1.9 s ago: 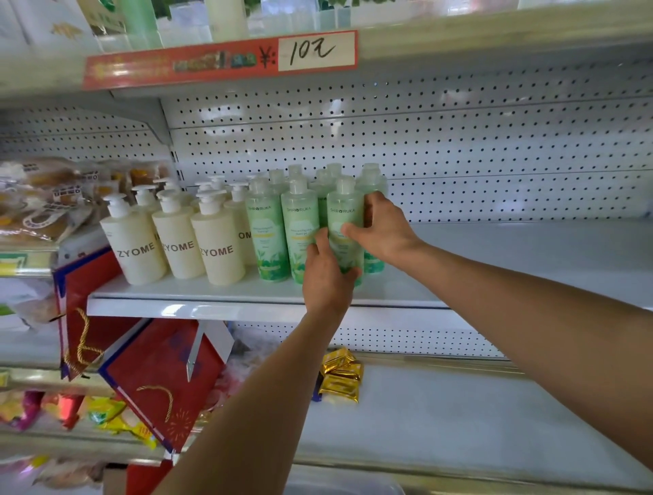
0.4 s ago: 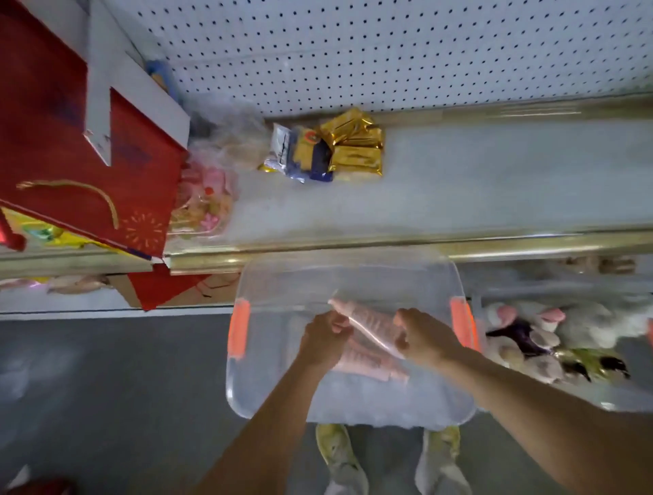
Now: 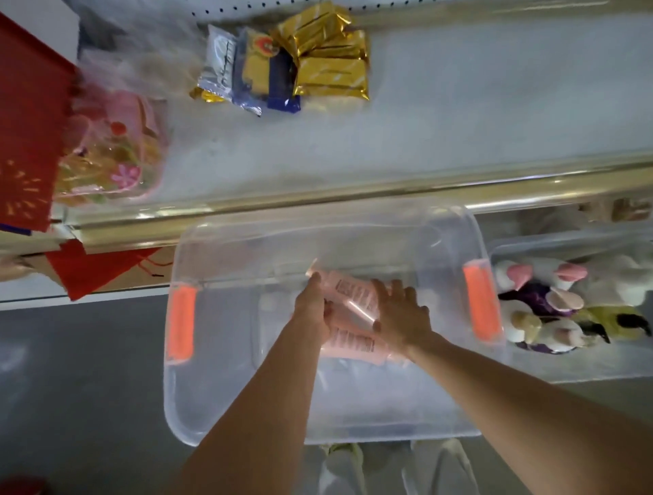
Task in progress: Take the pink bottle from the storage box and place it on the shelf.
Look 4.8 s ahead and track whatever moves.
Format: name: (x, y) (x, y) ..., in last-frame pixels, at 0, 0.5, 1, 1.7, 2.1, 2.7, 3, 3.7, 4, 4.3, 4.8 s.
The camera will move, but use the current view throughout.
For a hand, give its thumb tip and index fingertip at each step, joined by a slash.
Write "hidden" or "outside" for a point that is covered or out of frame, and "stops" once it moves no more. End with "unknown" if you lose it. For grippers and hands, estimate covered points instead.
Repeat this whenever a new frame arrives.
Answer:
pink pump bottle: (352, 296) (357, 309) (318, 318) hidden hidden hidden hidden hidden hidden hidden hidden
left hand: (324, 273)/(336, 285) (310, 275)/(329, 282) (268, 234)/(266, 244) unknown
right hand: (379, 324)/(376, 282) (355, 320)/(358, 309) (337, 309)/(323, 327) unknown

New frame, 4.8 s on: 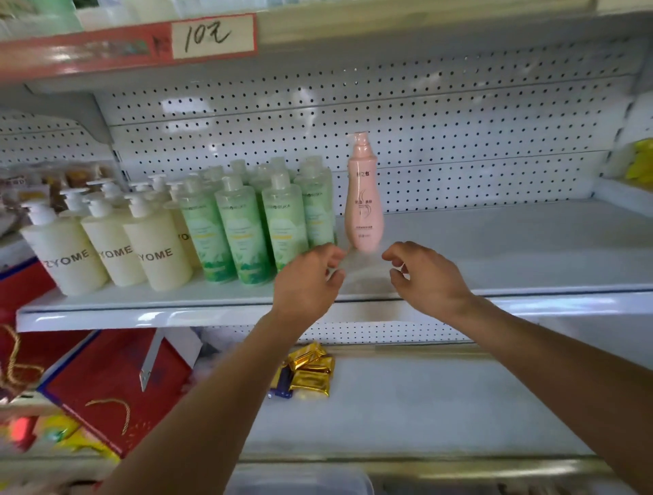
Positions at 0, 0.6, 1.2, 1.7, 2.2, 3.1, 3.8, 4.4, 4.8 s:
pink pump bottle: outside outside outside outside outside (287, 485) (339, 335) (369, 222) (366, 209)
left hand: (342, 266)/(343, 253) (265, 415)/(270, 403) outside outside outside outside/(293, 491) (347, 394)/(322, 339) (377, 270)/(352, 227) (370, 255)/(349, 221)
right hand: (393, 268)/(385, 254) (298, 409)/(293, 395) outside outside outside (302, 455)/(307, 429) (341, 312)/(346, 278) (368, 207)/(374, 174) (361, 195)/(366, 168)

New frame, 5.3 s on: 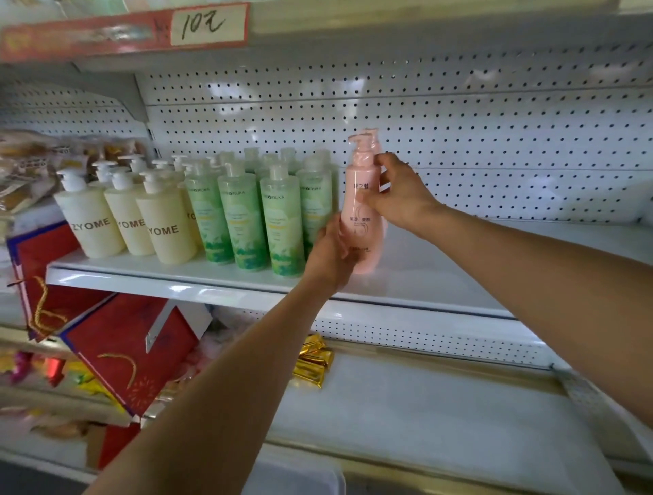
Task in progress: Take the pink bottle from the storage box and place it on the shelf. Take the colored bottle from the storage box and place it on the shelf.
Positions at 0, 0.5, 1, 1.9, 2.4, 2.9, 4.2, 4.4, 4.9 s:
pink pump bottle: (362, 207) (349, 217) stops
white Dove bottle with pink pump: outside outside outside outside outside outside outside outside (464, 494)
left hand: (359, 255)/(344, 218) (339, 277)/(341, 256) (362, 415)/(366, 401) outside outside outside outside outside outside
right hand: (360, 190)/(366, 161) (414, 255)/(404, 231) (432, 426)/(423, 402) outside outside outside outside outside (466, 436)/(457, 427)

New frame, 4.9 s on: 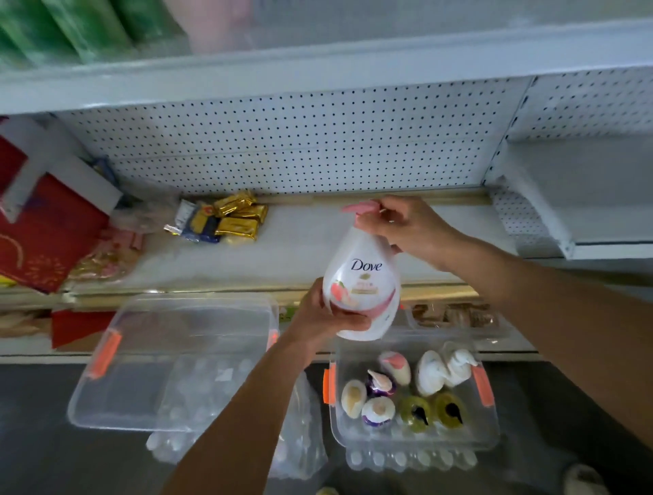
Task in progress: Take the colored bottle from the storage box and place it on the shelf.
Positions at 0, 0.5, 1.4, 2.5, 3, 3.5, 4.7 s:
white Dove bottle with pink pump: (362, 279) (363, 160) outside outside outside stops
left hand: (366, 333)/(349, 288) (374, 247)/(332, 179) (313, 6)/outside outside outside (298, 52)/(298, 25) (384, 355)/(383, 352)
right hand: (358, 221)/(349, 215) (349, 52)/(353, 60) outside outside outside (403, 14)/outside (407, 364)/(403, 351)

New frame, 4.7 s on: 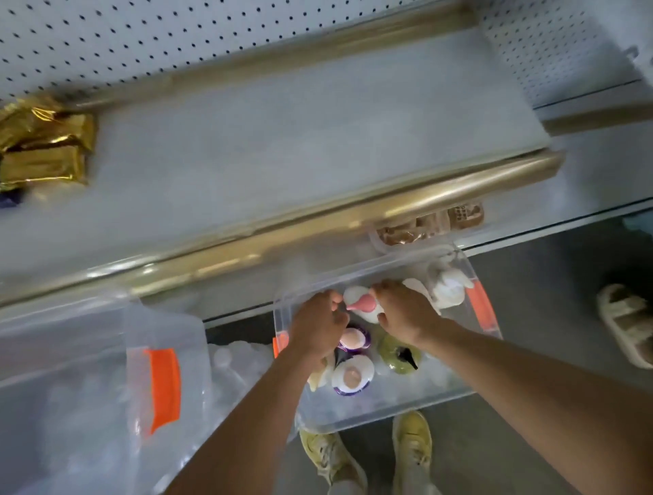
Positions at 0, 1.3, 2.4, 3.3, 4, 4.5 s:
white Dove bottle with pink pump: (363, 303) (381, 314) hidden hidden hidden hidden
left hand: (345, 309)/(343, 303) (368, 350)/(360, 276) unknown
right hand: (380, 310)/(371, 292) (372, 259)/(356, 247) unknown

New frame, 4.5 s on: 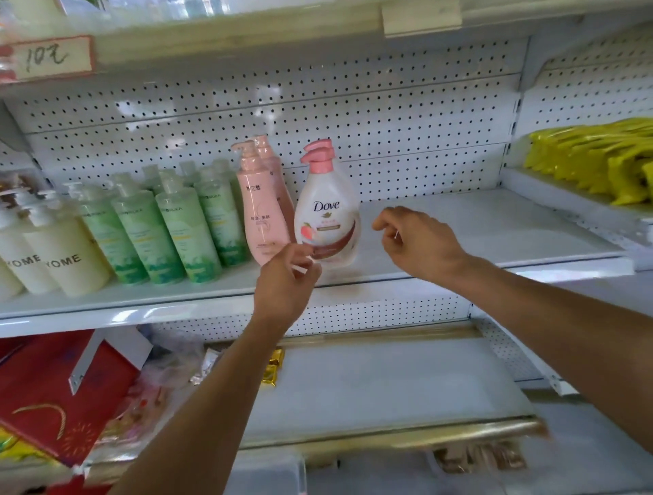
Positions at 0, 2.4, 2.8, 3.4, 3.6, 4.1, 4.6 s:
yellow bottle with black pump: hidden outside outside outside outside outside (487, 438)
left hand: (319, 264)/(313, 250) outside outside outside outside outside (503, 488)/(458, 420)

